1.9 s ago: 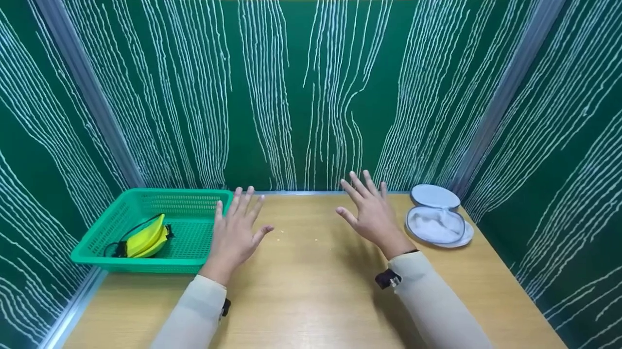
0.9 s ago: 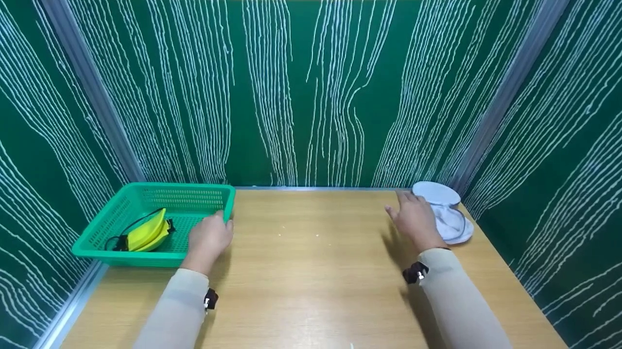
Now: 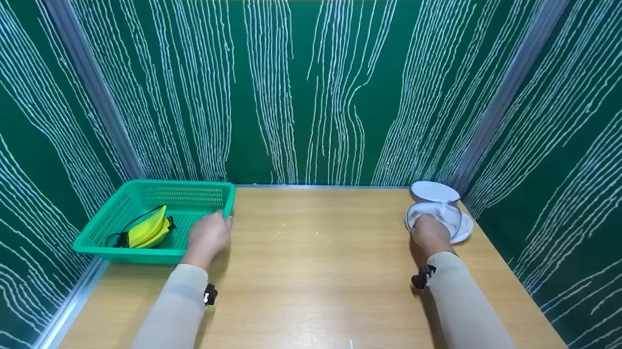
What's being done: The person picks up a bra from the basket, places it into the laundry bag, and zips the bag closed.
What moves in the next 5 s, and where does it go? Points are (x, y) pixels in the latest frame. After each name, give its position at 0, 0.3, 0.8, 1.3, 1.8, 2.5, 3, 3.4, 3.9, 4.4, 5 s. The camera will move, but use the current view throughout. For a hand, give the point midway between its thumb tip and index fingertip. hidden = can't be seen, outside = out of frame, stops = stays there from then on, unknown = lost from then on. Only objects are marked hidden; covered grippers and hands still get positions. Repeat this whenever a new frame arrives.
white round mesh laundry bag: (439, 217) (440, 217) (432, 217) (409, 215) (391, 215) (368, 216) (356, 219) (340, 222) (330, 225) (324, 227) (320, 229)
right hand: (428, 231) (430, 232) (425, 230) (405, 232) (387, 233) (366, 236) (355, 238) (341, 244) (332, 248) (326, 252) (322, 252)

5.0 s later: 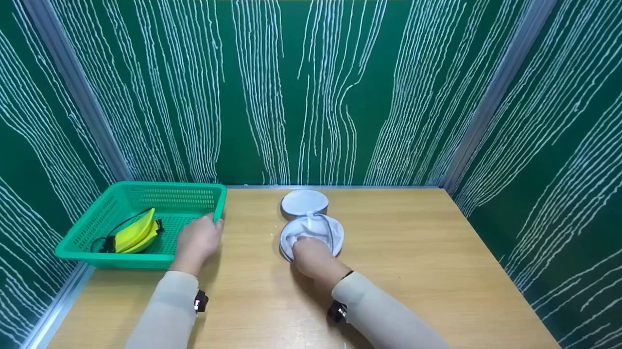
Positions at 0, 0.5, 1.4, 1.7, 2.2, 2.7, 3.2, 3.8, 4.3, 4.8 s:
yellow bra with black straps: (134, 234) (134, 234) (134, 234) (134, 234) (134, 234) (139, 228) (140, 223) (150, 201) (180, 181) (223, 162)
left hand: (231, 215) (230, 215) (231, 214) (230, 213) (194, 207) (159, 222) (156, 232) (164, 211) (190, 183) (231, 162)
right hand: (314, 254) (312, 256) (313, 235) (333, 224) (340, 228) stops

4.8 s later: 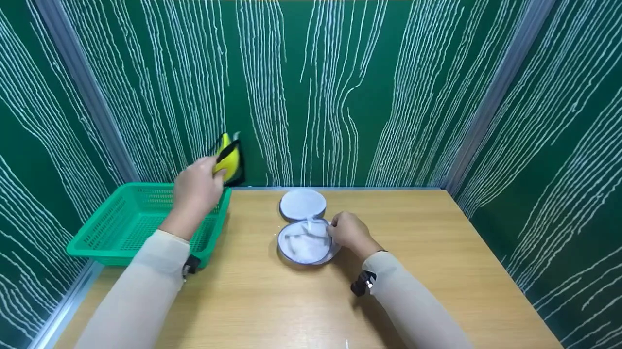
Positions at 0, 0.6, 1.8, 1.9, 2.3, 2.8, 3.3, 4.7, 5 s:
yellow bra with black straps: (226, 160) (280, 178) (313, 231) (313, 233) (308, 233) (309, 234) (310, 232) (303, 236) (296, 236)
left hand: (235, 162) (287, 179) (328, 227) (328, 231) (322, 243) (320, 242) (320, 243) (293, 229) (294, 227)
right hand: (343, 230) (341, 230) (343, 231) (344, 231) (343, 229) (343, 227) (344, 217) (319, 220) (307, 240)

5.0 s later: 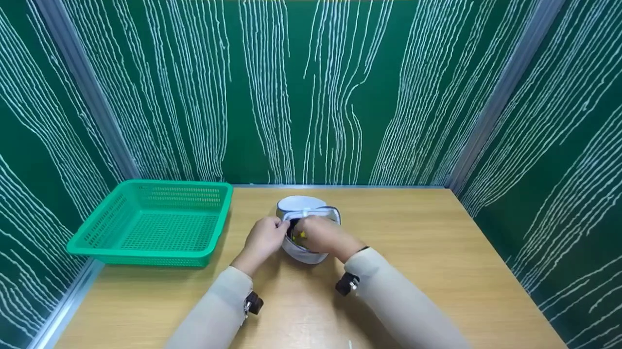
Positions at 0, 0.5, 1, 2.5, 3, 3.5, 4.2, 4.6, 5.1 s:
left hand: (297, 226) (304, 216) (297, 221) (293, 221) (294, 223) (293, 224) (285, 222) (283, 218) (280, 219)
right hand: (310, 239) (312, 231) (308, 235) (333, 205) (330, 208) (334, 201) (343, 191) (343, 183) (346, 195)

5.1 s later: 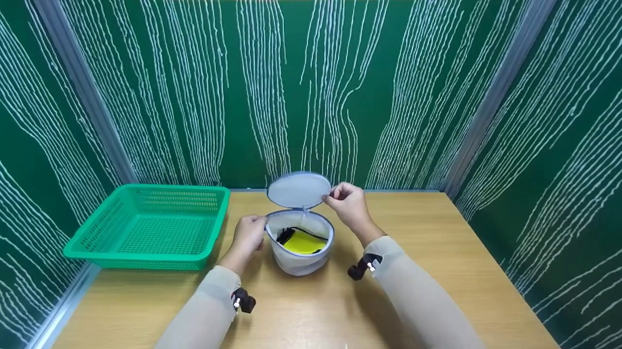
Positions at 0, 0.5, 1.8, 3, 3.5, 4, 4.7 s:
left hand: (278, 222) (276, 222) (291, 207) (302, 206) (302, 206) (301, 207) (310, 207)
right hand: (342, 198) (343, 213) (330, 212) (320, 203) (314, 206) (318, 211) (316, 206)

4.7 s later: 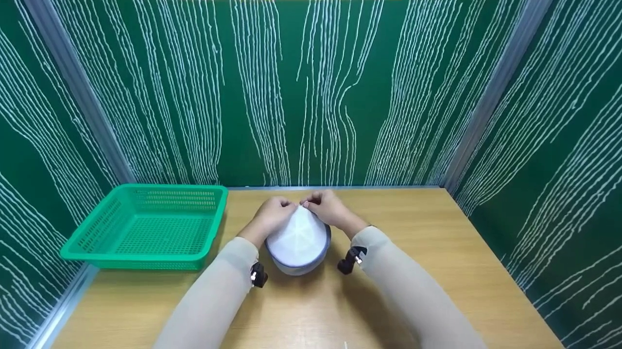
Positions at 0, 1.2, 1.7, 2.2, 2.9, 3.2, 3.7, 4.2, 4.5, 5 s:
left hand: (308, 204) (294, 209) (309, 203) (307, 205) (300, 206) (294, 208) (286, 212) (282, 214) (293, 205) (309, 205)

